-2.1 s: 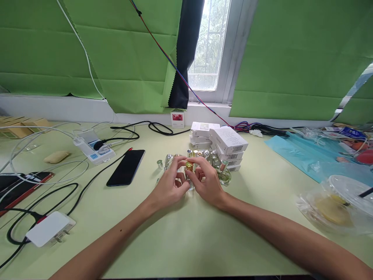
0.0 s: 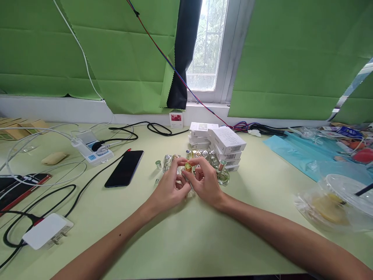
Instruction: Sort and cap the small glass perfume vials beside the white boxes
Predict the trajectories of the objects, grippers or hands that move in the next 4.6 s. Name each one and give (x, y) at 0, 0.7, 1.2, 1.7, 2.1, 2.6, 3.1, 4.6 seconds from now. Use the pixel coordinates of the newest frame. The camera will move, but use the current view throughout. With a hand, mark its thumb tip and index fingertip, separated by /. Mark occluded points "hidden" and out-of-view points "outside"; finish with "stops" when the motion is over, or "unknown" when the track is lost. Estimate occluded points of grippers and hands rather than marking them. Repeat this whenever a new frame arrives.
glass perfume vial with gold cap: (188, 178) (186, 178) (189, 180) (197, 182) (207, 181) (213, 180) stops
left hand: (189, 184)/(189, 165) (188, 182)/(189, 164) (181, 170)/(183, 163) (183, 168)/(182, 165) (184, 168)/(183, 165) (184, 168)/(182, 166) (182, 167)/(182, 171) (163, 152)/(165, 162)
right hand: (186, 171)/(189, 167) (186, 171)/(187, 167) (188, 173)/(185, 168) (201, 175)/(198, 175) (214, 174)/(213, 173) (221, 171)/(217, 172) (214, 169)/(211, 165) (178, 189)/(185, 195)

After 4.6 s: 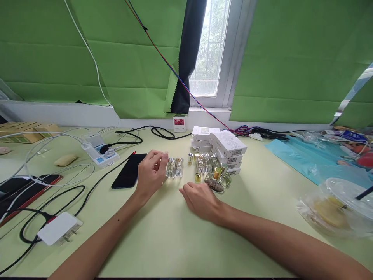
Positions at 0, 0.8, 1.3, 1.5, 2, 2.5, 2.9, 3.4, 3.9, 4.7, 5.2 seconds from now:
left hand: (168, 155)/(169, 164) (175, 155)/(173, 156) (178, 163)/(178, 156) (180, 167)/(180, 155) (180, 168)/(180, 155) (178, 164)/(181, 156) (177, 165)/(178, 155) (178, 165)/(177, 160) (180, 167)/(178, 163) (180, 170)/(185, 163) (170, 159)/(172, 150)
right hand: (181, 190)/(188, 197) (185, 186)/(182, 186) (184, 187)/(182, 186) (184, 187)/(182, 187) (184, 188)/(181, 188) (186, 188)/(177, 184) (179, 195)/(171, 188) (180, 196)/(172, 195) (183, 192)/(176, 195) stops

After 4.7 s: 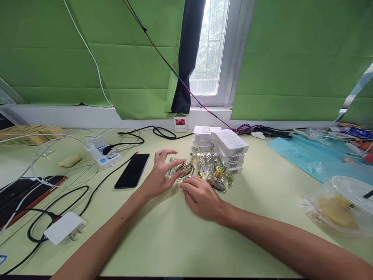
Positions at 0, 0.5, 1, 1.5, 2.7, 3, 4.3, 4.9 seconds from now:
clear oval glass perfume vial: (173, 168) (173, 168) (173, 168) (172, 168) (173, 165) (175, 162) (176, 158) (176, 158)
left hand: (182, 170)/(186, 163) (171, 158)/(173, 150) (172, 164)/(171, 154) (171, 183)/(172, 156) (177, 174)/(176, 163) (177, 170)/(176, 159) (176, 167)/(173, 152) (172, 168)/(171, 154)
right hand: (187, 190)/(180, 194) (187, 190)/(180, 193) (190, 188)/(179, 186) (190, 187)/(178, 173) (191, 188)/(178, 174) stops

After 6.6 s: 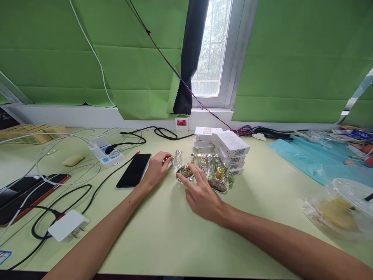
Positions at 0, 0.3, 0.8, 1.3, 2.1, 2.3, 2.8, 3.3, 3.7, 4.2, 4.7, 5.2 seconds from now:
left hand: (172, 157)/(173, 159) (172, 157)/(173, 159) (169, 154)/(171, 157) (182, 172)/(183, 165) (182, 177)/(186, 166) (184, 177)/(187, 166) (182, 167)/(189, 165) (183, 164)/(190, 164) (182, 161)/(192, 163) (188, 152)/(195, 168) (186, 160)/(191, 172) (180, 168)/(185, 165)
right hand: (192, 189)/(177, 176) (192, 189)/(177, 176) (192, 189)/(177, 176) (192, 188)/(181, 177) (183, 194)/(184, 200) (183, 194)/(185, 199) (183, 193)/(190, 202) (182, 196)/(190, 204) stops

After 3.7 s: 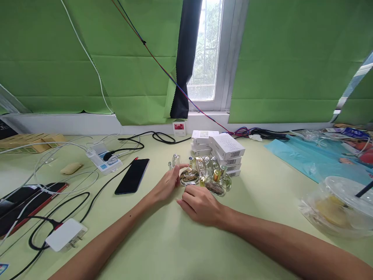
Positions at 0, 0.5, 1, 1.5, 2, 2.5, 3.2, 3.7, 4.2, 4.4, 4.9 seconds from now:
left hand: (179, 165)/(189, 167) (185, 157)/(193, 171) (183, 164)/(189, 176) (178, 173)/(183, 169) (177, 177)/(181, 180) (176, 172)/(179, 175) (177, 166)/(180, 161) (178, 168)/(182, 165) (177, 167)/(181, 165) (176, 166)/(180, 165) (179, 169)/(183, 167)
right hand: (178, 201)/(187, 208) (178, 201)/(187, 207) (178, 201)/(187, 207) (178, 199)/(187, 206) (178, 199)/(187, 206) (179, 199)/(187, 206) (186, 191)/(184, 173) (186, 189)/(185, 171) (186, 190)/(185, 172) (186, 191)/(186, 169) (187, 189)/(191, 166)

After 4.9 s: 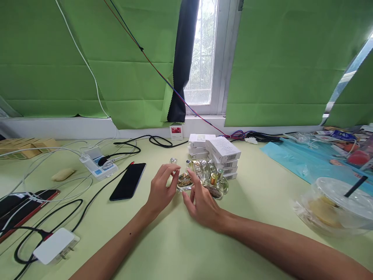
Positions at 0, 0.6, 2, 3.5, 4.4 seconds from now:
left hand: (177, 173)/(181, 171) (180, 175)/(185, 172) (183, 175)/(186, 175) (185, 176)/(188, 173) (186, 176)/(188, 177)

